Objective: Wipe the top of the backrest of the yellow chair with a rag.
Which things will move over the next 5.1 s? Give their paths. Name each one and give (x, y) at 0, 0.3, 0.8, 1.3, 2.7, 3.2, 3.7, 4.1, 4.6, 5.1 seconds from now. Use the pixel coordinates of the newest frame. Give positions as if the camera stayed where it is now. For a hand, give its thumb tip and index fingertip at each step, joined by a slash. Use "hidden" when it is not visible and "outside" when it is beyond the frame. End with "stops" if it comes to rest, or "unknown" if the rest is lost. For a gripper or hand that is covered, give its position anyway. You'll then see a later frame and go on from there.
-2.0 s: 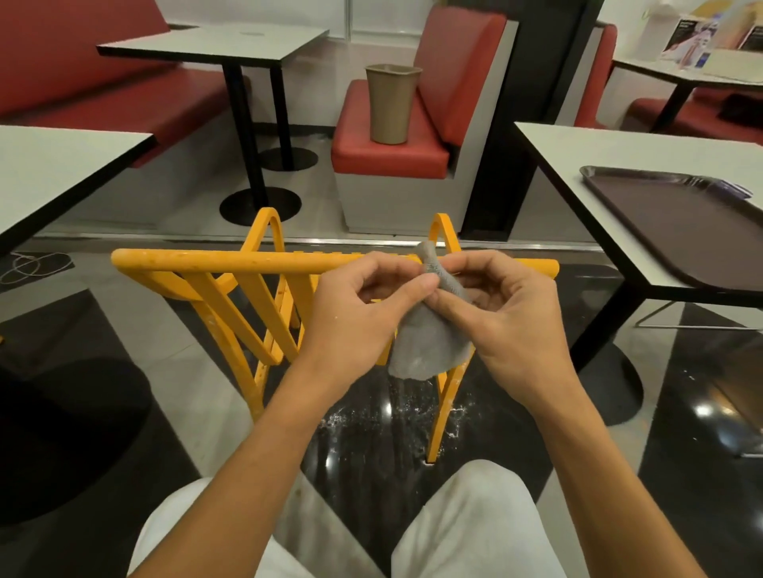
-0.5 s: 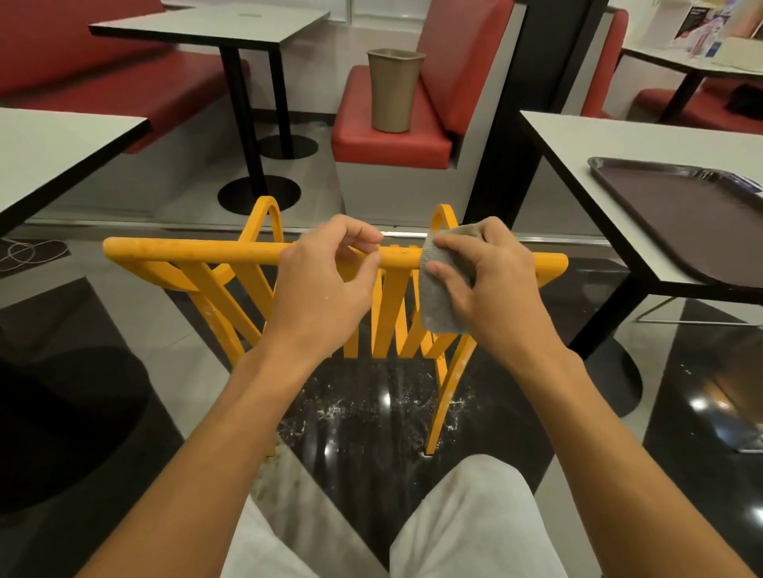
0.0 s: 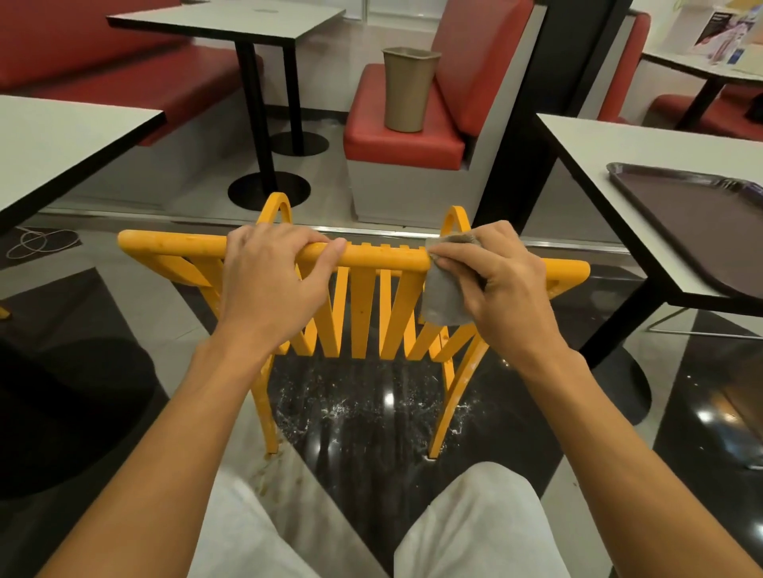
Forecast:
gray rag: (445, 286) (431, 283) (431, 283) (431, 285) (372, 286) (370, 286) (355, 281) (351, 275) (372, 282) (357, 284)
left hand: (339, 236)/(331, 246) (337, 237)/(330, 250) (334, 237)/(327, 248) (333, 237)/(327, 245) (264, 232)/(264, 230) (266, 234)/(269, 235) (269, 228)/(262, 245) (274, 225)/(263, 245) (272, 225)/(262, 244) (269, 230)/(265, 245)
right hand: (449, 258)/(442, 246) (431, 253)/(430, 238) (434, 268)/(435, 241) (437, 257)/(425, 244) (376, 262)/(370, 242) (368, 254)/(357, 241) (353, 262)/(339, 243) (351, 261)/(340, 242) (372, 261)/(365, 240) (360, 259)/(350, 240)

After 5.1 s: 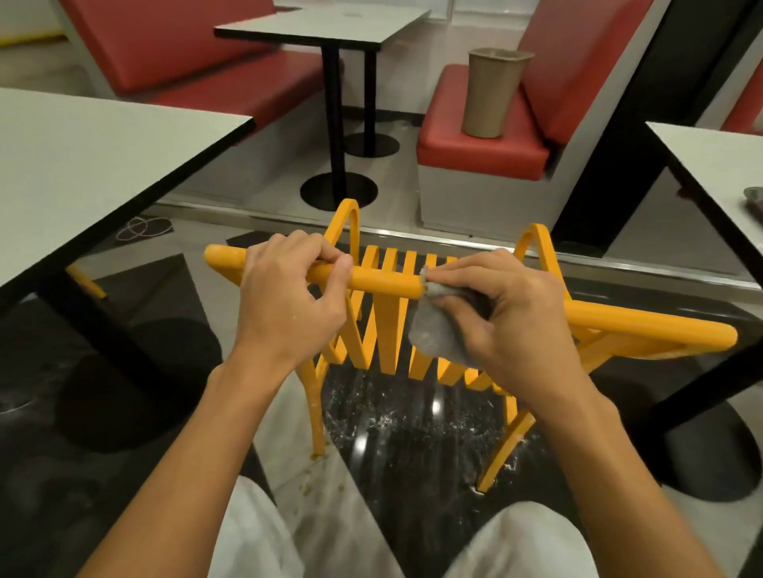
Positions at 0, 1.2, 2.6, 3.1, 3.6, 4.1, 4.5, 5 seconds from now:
gray rag: (436, 323) (354, 310) (325, 304) (319, 304) (304, 304) (353, 309) (318, 299) (340, 286)
left hand: (348, 256)/(341, 271) (311, 257)/(312, 251) (247, 269)/(240, 241) (244, 271)/(217, 220) (233, 282)/(211, 227) (329, 267)/(334, 249) (289, 273)/(291, 246) (319, 280)/(308, 243)
right hand: (442, 295)/(433, 274) (355, 281)/(347, 265) (332, 270)/(325, 263) (323, 275)/(314, 260) (307, 280)/(290, 249) (351, 279)/(356, 253) (313, 262)/(316, 251) (385, 259)/(374, 251)

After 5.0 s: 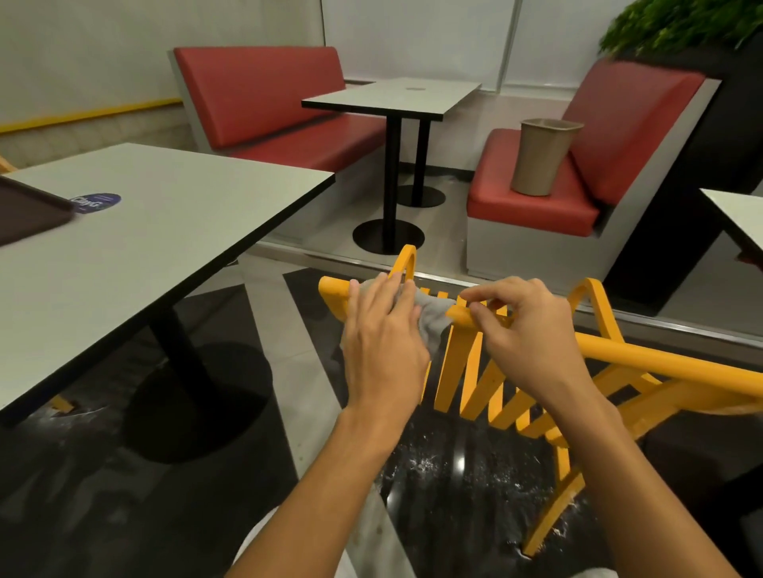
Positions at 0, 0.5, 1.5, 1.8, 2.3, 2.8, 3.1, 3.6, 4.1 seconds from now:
gray rag: (430, 319) (391, 308) (355, 303) (349, 310) (352, 320) (351, 307) (336, 311) (345, 323) (348, 331)
left hand: (414, 312)/(405, 281) (390, 294)/(383, 276) (351, 307)/(347, 283) (341, 302)/(339, 289) (330, 298)/(318, 285) (338, 292)/(329, 270) (330, 289)/(326, 261) (330, 300)/(323, 289) (327, 309)/(322, 300)
right hand: (475, 299)/(465, 292) (459, 291)/(460, 292) (462, 290)/(464, 314) (460, 289)/(463, 315) (462, 287)/(468, 322) (460, 287)/(468, 322) (462, 287)/(470, 324) (464, 285)/(472, 324) (367, 267)/(381, 285)

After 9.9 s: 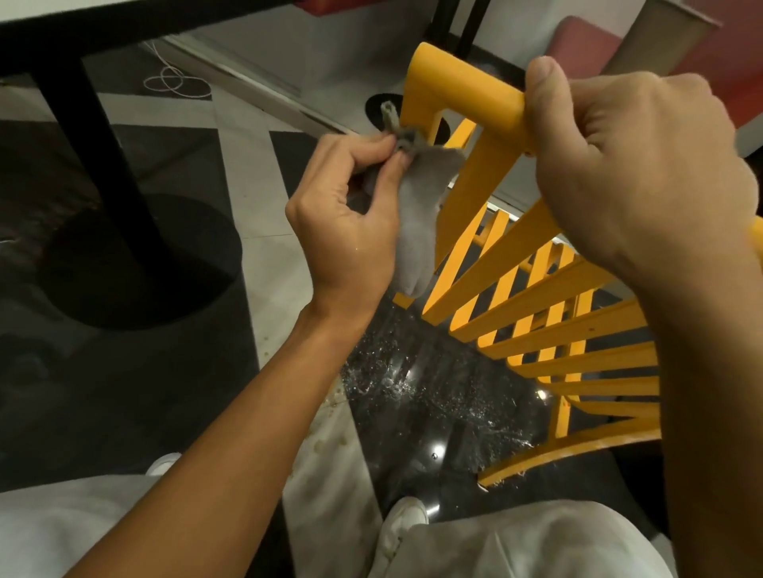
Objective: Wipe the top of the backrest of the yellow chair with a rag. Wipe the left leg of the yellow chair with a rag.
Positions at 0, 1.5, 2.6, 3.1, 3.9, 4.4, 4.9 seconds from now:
gray rag: (417, 203) (409, 228) (406, 242) (381, 286) (367, 283) (352, 293) (354, 278)
left hand: (393, 157)/(387, 156) (400, 186)/(390, 181) (393, 223)/(386, 208) (375, 260)/(371, 248) (357, 253)/(362, 240) (356, 249)/(378, 237) (357, 249)/(372, 237)
right hand: (544, 55)/(530, 156) (558, 45)/(541, 83) (404, 316)/(409, 281) (402, 313)/(402, 287) (385, 274)/(401, 267) (385, 265)/(389, 268) (386, 248)/(392, 251)

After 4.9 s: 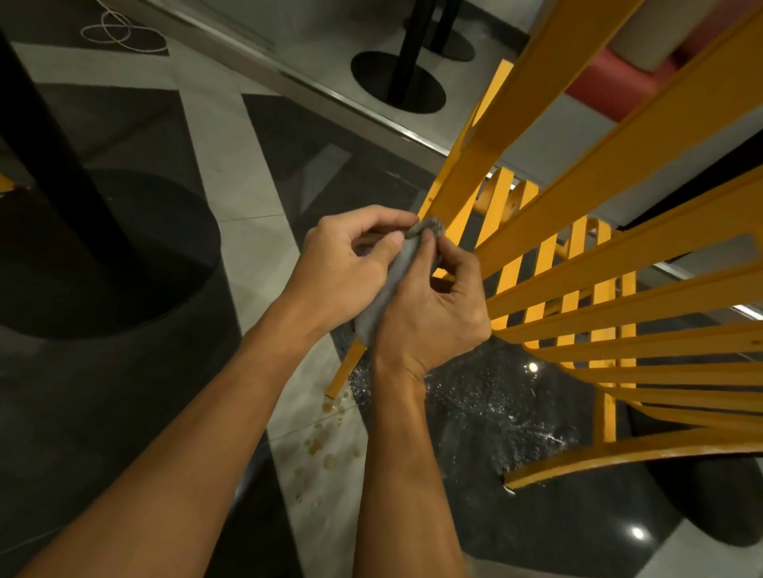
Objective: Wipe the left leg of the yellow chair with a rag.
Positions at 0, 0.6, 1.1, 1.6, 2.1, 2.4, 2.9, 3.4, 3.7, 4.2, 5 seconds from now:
gray rag: (391, 277) (388, 293) (384, 306) (385, 302) (416, 299) (385, 337) (373, 314) (370, 329) (372, 327) (335, 314) (375, 290)
left hand: (395, 235)/(413, 217) (399, 255)/(408, 228) (398, 256)/(405, 233) (393, 257)/(404, 233) (402, 252)/(412, 230) (391, 256)/(404, 237) (379, 273)/(399, 250) (374, 282)/(390, 261) (374, 302)/(372, 290) (338, 309)/(347, 281) (386, 297)/(381, 279)
right hand: (437, 232)/(444, 236) (432, 247)/(436, 248) (427, 263)/(430, 265) (427, 259)/(430, 264) (471, 264)/(476, 271) (428, 298)/(434, 299) (408, 277)/(411, 280) (404, 294)/(407, 300) (392, 304)/(394, 302) (379, 347)/(379, 327) (459, 289)/(444, 296)

